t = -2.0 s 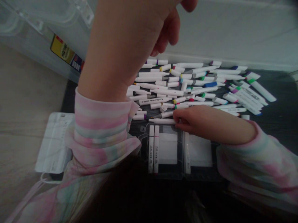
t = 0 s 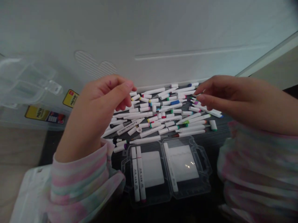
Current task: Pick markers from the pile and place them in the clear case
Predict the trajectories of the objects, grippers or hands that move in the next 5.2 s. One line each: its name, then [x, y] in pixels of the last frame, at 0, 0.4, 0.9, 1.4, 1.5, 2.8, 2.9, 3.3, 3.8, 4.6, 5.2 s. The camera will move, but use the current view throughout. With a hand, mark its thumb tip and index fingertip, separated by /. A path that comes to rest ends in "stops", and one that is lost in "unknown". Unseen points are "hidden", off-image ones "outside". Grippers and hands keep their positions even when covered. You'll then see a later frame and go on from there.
white marker with lime green tip: [198, 119] [198, 119] [198, 119] [198, 119] [198, 119] [198, 119] [197, 118] [206, 108] [171, 137] [161, 139] [161, 140]
left hand: [130, 84]/[135, 95] [133, 87]/[136, 98] [125, 82]/[131, 91] stops
right hand: [199, 99]/[195, 99] [188, 105]/[189, 108] [178, 108]/[183, 111] [203, 86]/[198, 90] [205, 87]/[198, 90] [207, 118]/[202, 115] [207, 118]/[202, 115] [213, 115]/[212, 113] [186, 142]/[189, 139] [174, 146]/[169, 140] [174, 147]/[170, 142]

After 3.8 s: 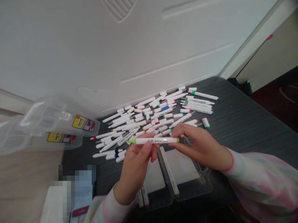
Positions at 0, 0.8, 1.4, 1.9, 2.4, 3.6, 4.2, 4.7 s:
white marker with lime green tip: [155, 141] [153, 145] [154, 145] [156, 144] [159, 142] [210, 116] [202, 117] [204, 117]
left hand: [151, 142]/[154, 134] [151, 147]/[155, 142] [154, 150]/[158, 146] unknown
right hand: [172, 143]/[174, 141] [167, 149]/[162, 144] [168, 150]/[164, 146] unknown

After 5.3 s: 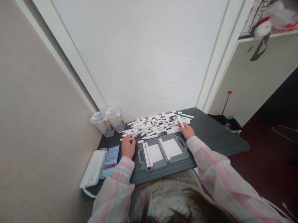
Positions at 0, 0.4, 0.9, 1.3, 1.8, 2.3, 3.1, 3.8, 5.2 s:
white marker with lime green tip: [181, 122] [180, 121] [181, 122] [180, 122] [180, 121] [180, 122] [180, 122] [154, 130] [155, 136]
white marker cap with dark rim: [131, 138] [133, 136] [131, 140] [131, 138] [131, 136] [133, 140] [134, 140] [144, 130] [149, 134]
left hand: [135, 137]/[133, 136] [131, 136]/[133, 136] [128, 136]/[131, 138] [128, 136]/[131, 136] [131, 138]/[131, 134] [134, 139]/[134, 139] [133, 138]/[134, 138] [141, 129]/[143, 130] [145, 131]/[148, 131]
right hand: [178, 126]/[178, 124] [179, 127]/[178, 127] [180, 127]/[178, 127] [180, 127]/[178, 127] [180, 127]/[178, 127] [180, 128]/[178, 127] [180, 127]/[179, 128] [157, 132]/[156, 137] [158, 136]/[158, 141]

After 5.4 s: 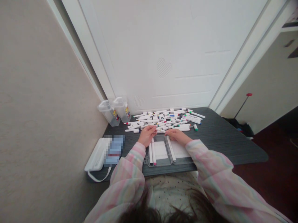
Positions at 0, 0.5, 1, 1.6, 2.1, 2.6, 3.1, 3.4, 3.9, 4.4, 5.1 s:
white marker with lime green tip: [162, 131] [161, 131] [164, 129] [196, 118] [194, 120] [191, 122] stops
white marker cap with dark rim: [156, 129] [155, 128] [138, 126] [141, 131] hidden hidden hidden hidden hidden hidden hidden
left hand: [152, 125]/[155, 125] [152, 125]/[155, 126] [133, 123]/[134, 123] [142, 128]/[142, 128] [145, 130]/[143, 129] [149, 134]/[151, 130] [150, 135]/[152, 132] [150, 134]/[149, 132] [140, 129]/[138, 125] [137, 128]/[136, 124] [143, 126]/[140, 124]
right hand: [166, 131]/[165, 137] [164, 131]/[164, 136] [166, 130]/[164, 135] [196, 115]/[194, 117] [193, 118]/[193, 119] [189, 120]/[187, 120] stops

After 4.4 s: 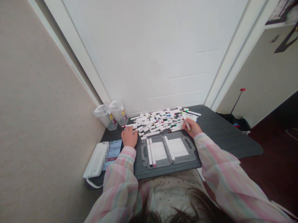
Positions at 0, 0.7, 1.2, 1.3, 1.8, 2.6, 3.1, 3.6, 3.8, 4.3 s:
left hand: [135, 131]/[134, 127] [140, 128]/[138, 126] [142, 129]/[143, 126] [142, 129]/[144, 127] [143, 129]/[141, 128] [146, 132]/[145, 130] [146, 132]/[144, 131] [147, 133]/[147, 132] stops

